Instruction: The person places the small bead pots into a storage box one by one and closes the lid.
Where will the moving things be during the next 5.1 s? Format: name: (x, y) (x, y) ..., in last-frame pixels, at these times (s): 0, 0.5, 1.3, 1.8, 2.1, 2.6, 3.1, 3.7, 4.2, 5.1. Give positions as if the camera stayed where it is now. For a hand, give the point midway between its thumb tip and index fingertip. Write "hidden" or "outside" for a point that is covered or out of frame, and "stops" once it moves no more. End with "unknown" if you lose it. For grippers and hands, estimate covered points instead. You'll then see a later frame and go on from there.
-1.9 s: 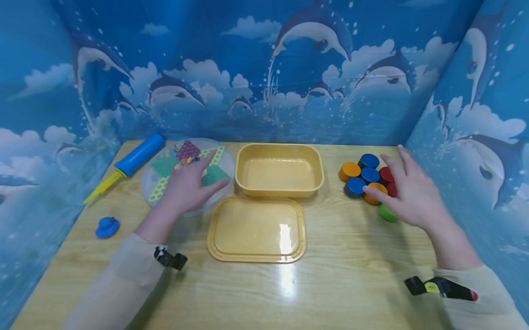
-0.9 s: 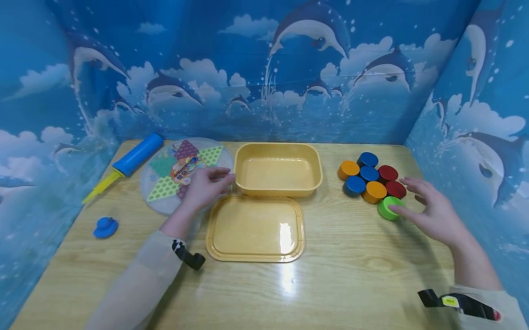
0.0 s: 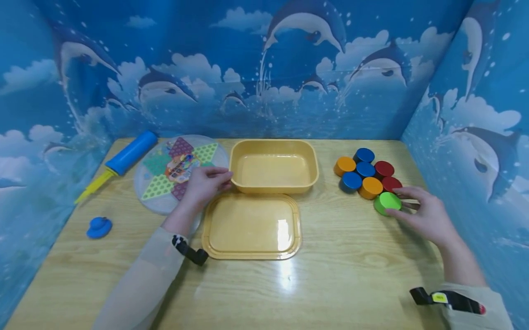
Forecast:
green bead pot: (387, 204) (384, 205) (380, 195) (357, 177) (342, 169) (318, 158) (293, 150) (261, 150) (249, 159) (247, 160)
right hand: (388, 201) (384, 203) (377, 195) (355, 176) (340, 167) (316, 157) (290, 150) (258, 150) (246, 157) (257, 157)

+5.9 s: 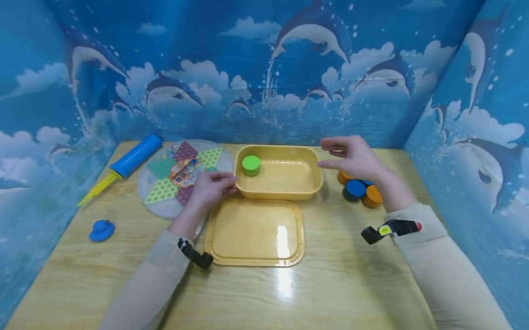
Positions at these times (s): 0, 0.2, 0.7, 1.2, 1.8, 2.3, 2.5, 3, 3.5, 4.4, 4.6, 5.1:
red bead pot: (394, 195) (394, 195) (394, 195) (394, 195) (394, 195) (396, 195) (396, 195) (399, 196) (398, 187) (366, 172) (359, 170) (333, 159)
right hand: (319, 153) (335, 154) (362, 162) (378, 174) (394, 185) (392, 192) (391, 193) (395, 193) (393, 183) (363, 170) (355, 167) (330, 157)

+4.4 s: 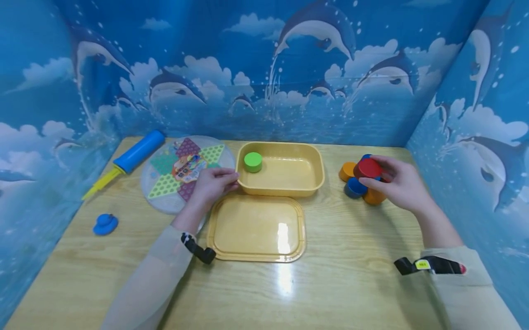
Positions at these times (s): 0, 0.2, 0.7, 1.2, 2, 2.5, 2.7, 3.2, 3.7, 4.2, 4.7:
red bead pot: (368, 170) (361, 167) (335, 156) (306, 153) (279, 158) (272, 162) stops
right hand: (365, 168) (357, 164) (332, 154) (303, 152) (276, 159) (269, 162) (268, 162) (280, 159) (303, 158) (337, 163) (364, 172)

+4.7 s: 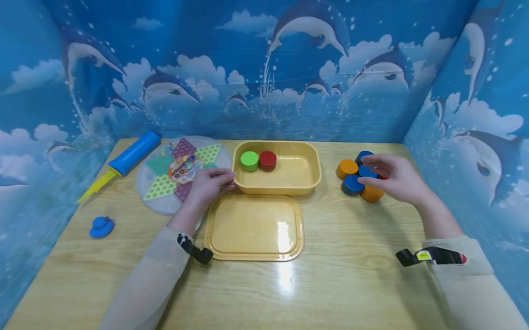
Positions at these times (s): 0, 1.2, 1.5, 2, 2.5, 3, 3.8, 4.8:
orange bead pot: (373, 192) (374, 190) (374, 190) (377, 190) (373, 178) (350, 160) (302, 152) (285, 161)
right hand: (360, 169) (372, 188) (371, 189) (375, 188) (371, 175) (347, 157) (299, 150) (282, 158)

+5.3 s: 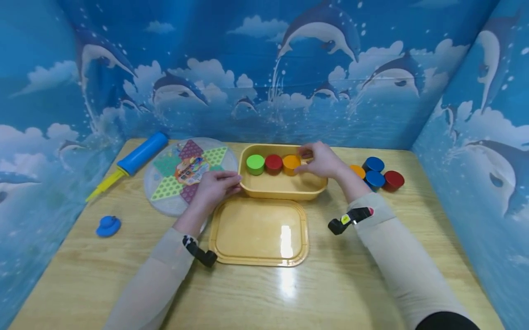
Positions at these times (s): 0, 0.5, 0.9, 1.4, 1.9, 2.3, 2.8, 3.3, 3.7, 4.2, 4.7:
blue bead pot: (359, 191) (359, 191) (359, 191) (359, 191) (360, 190) (360, 191) (359, 193) (352, 181) (334, 168) (316, 160) (310, 168)
right hand: (296, 159) (318, 162) (343, 167) (362, 180) (363, 188) (360, 186) (357, 191) (350, 177) (331, 165) (313, 158) (307, 168)

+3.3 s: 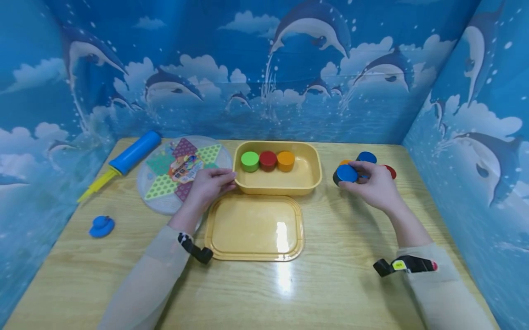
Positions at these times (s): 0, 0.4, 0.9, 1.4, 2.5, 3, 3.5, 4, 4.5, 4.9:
blue bead pot: (345, 176) (327, 163) (309, 155) (304, 164) stops
right hand: (343, 172) (325, 161) (307, 154) (301, 164) (300, 163) (297, 161) (296, 159) (315, 156) (354, 157) (379, 163)

